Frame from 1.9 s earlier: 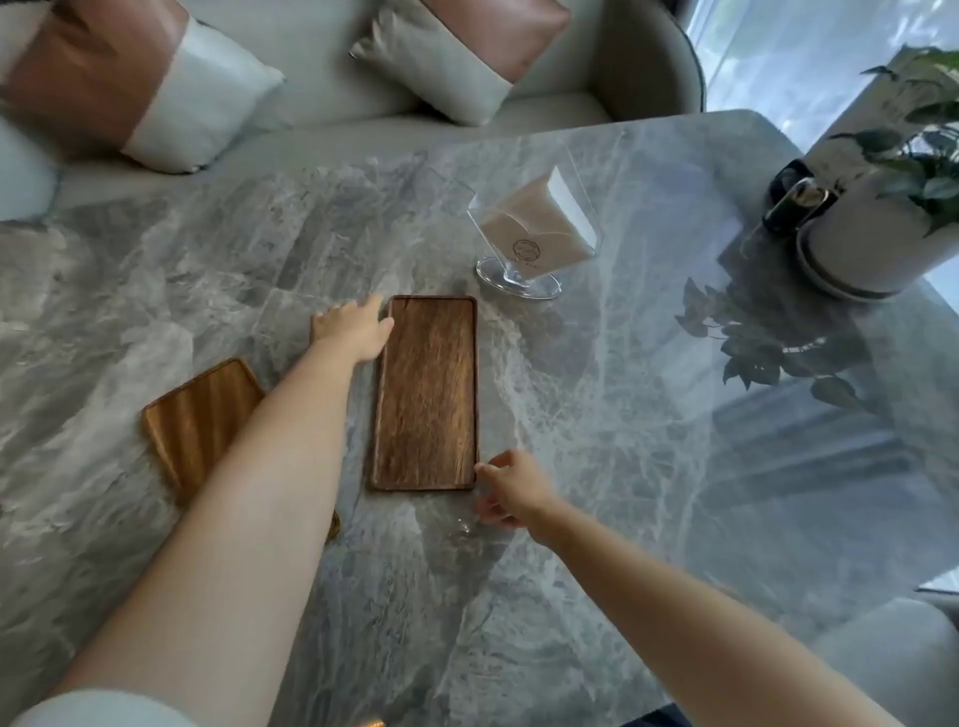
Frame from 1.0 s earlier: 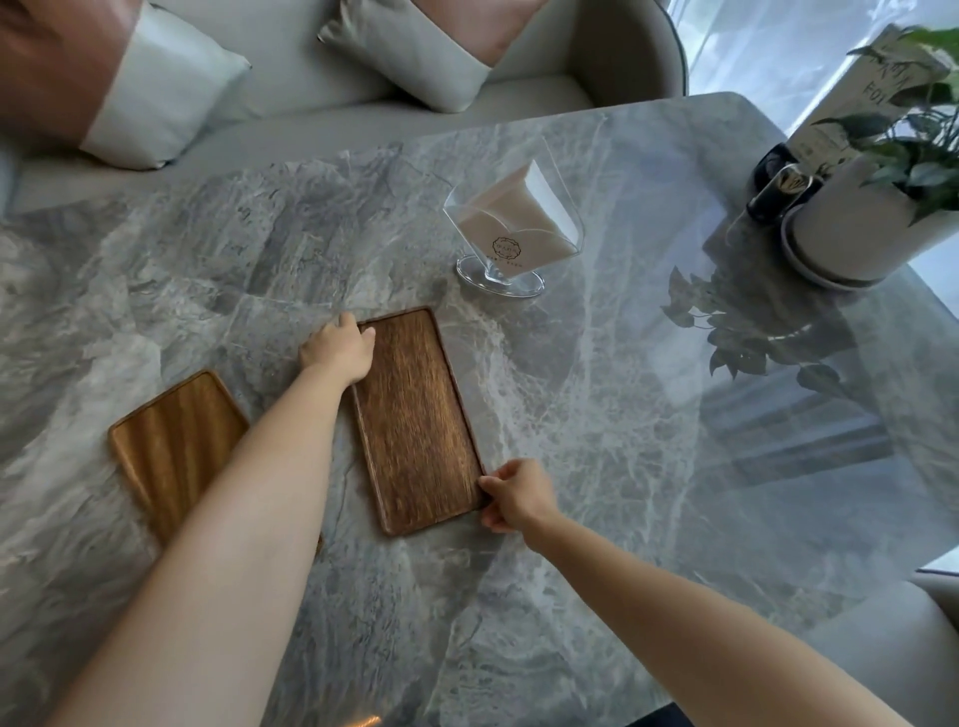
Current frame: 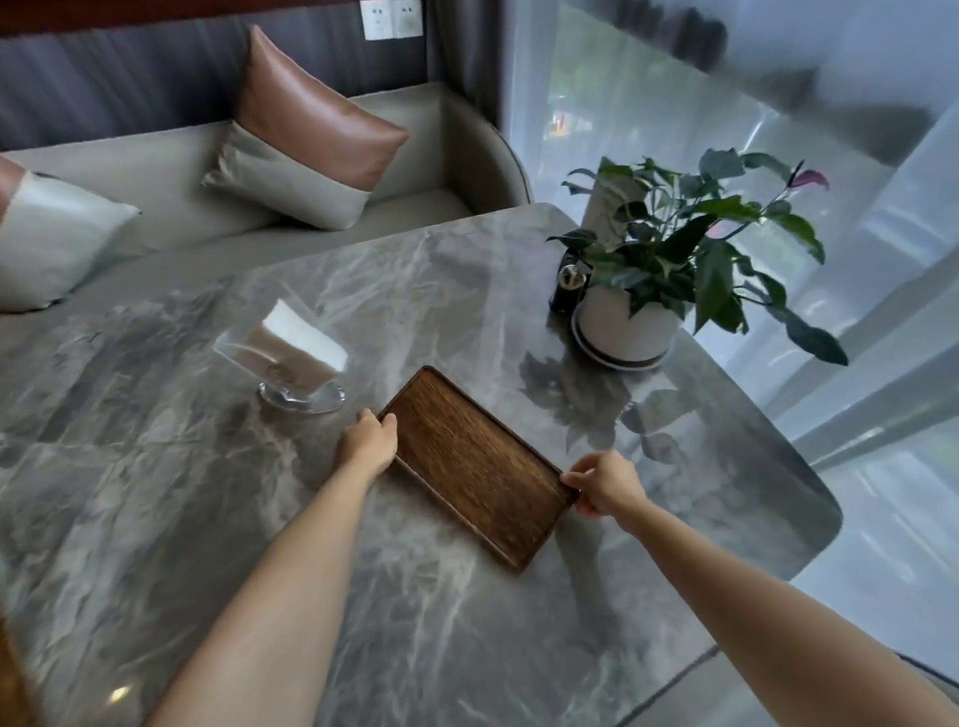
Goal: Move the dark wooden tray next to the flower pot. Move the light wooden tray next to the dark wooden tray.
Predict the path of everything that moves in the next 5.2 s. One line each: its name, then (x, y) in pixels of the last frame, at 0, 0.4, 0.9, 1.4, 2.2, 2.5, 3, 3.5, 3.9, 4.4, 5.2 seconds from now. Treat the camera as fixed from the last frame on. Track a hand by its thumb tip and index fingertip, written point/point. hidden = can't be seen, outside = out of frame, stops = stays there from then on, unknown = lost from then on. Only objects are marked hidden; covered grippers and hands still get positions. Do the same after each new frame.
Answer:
dark wooden tray: (477, 466) (533, 405) (556, 383) (556, 378) (557, 366) stops
light wooden tray: (12, 690) (12, 690) (12, 690) (12, 690) (12, 690) (12, 690) (12, 690) (12, 690) outside outside (200, 420)
left hand: (385, 416)/(367, 426) (465, 348)/(443, 358) (498, 322)/(474, 326) (506, 324)/(479, 311) (353, 405)/(334, 354) (123, 468)/(83, 412) outside outside outside outside (65, 337)/(54, 346)
right hand: (562, 476)/(569, 487) (613, 430)/(619, 441) (624, 409)/(627, 416) (622, 402)/(629, 415) (430, 381)/(459, 320) (215, 434)/(240, 352) outside outside/(45, 596) (28, 696)/(74, 681) (83, 682)/(70, 720) (315, 440)/(312, 468)

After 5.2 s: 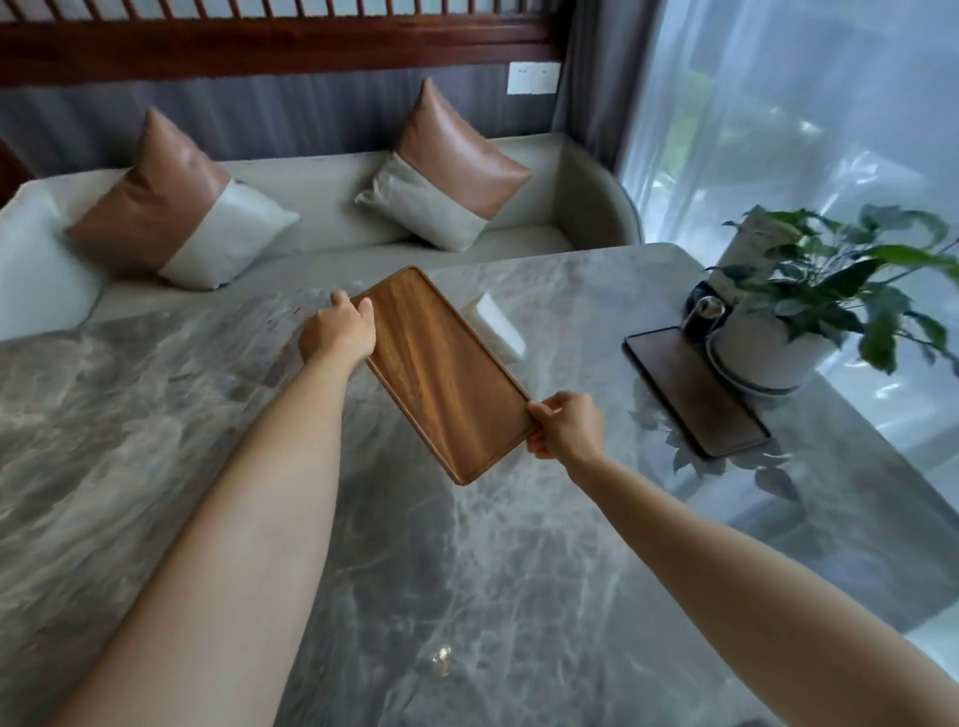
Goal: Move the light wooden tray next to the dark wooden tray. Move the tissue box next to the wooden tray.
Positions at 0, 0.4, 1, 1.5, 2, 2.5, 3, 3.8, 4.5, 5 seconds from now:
light wooden tray: (445, 373) (601, 352) (636, 399) stops
clear acrylic tissue holder with napkins: (496, 327) (496, 327) (496, 327) (496, 327) (496, 327) (496, 327) (496, 327) (475, 343) (536, 425) (651, 494)
left hand: (356, 297)/(333, 304) (527, 270)/(500, 275) (580, 332)/(554, 327) (576, 344)/(554, 346) (580, 349)/(559, 345) (601, 338)/(598, 304) (469, 304)/(455, 253) (438, 325)/(426, 307) (499, 405)/(481, 371) (611, 479)/(599, 440)
right hand: (532, 402)/(535, 422) (672, 392)/(677, 410) (702, 441)/(706, 448) (709, 450)/(696, 447) (713, 447)/(702, 442) (679, 384)/(690, 375) (523, 321)/(553, 253) (496, 357)/(506, 298) (560, 446)/(577, 377) (680, 528)/(702, 449)

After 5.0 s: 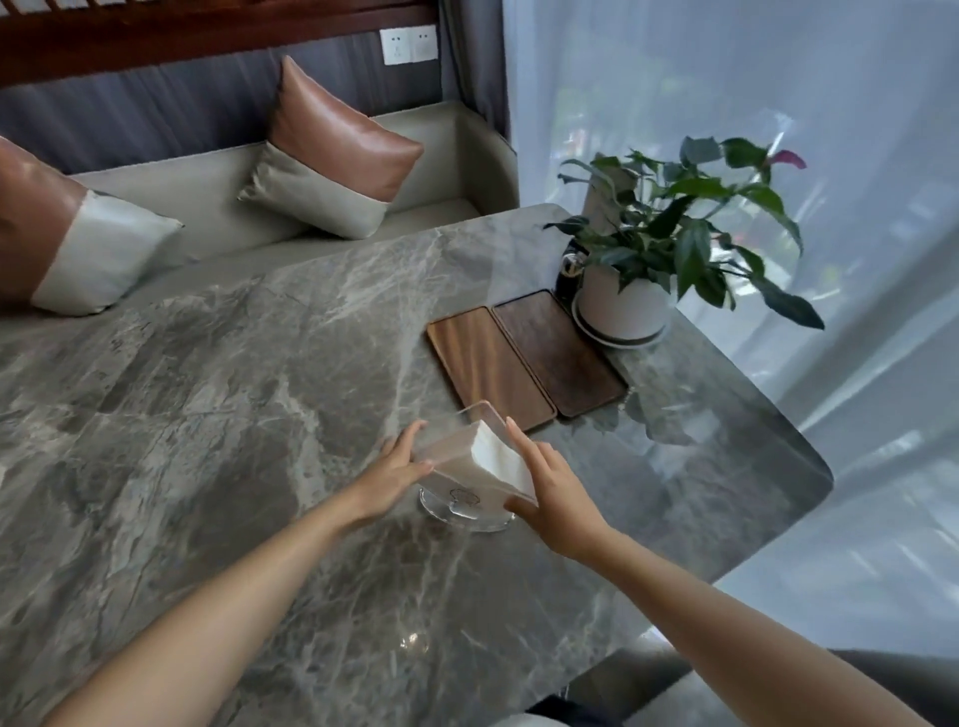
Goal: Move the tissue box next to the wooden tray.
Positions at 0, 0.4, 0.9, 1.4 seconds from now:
clear acrylic tissue holder with napkins: (475, 468) (614, 472) (727, 433) (796, 410)
left hand: (432, 458)/(429, 419) (569, 466)/(563, 429) (685, 410)/(672, 371) (761, 380)/(754, 348)
right hand: (501, 498)/(507, 415) (641, 510)/(662, 431) (757, 465)/(782, 399) (825, 449)/(859, 386)

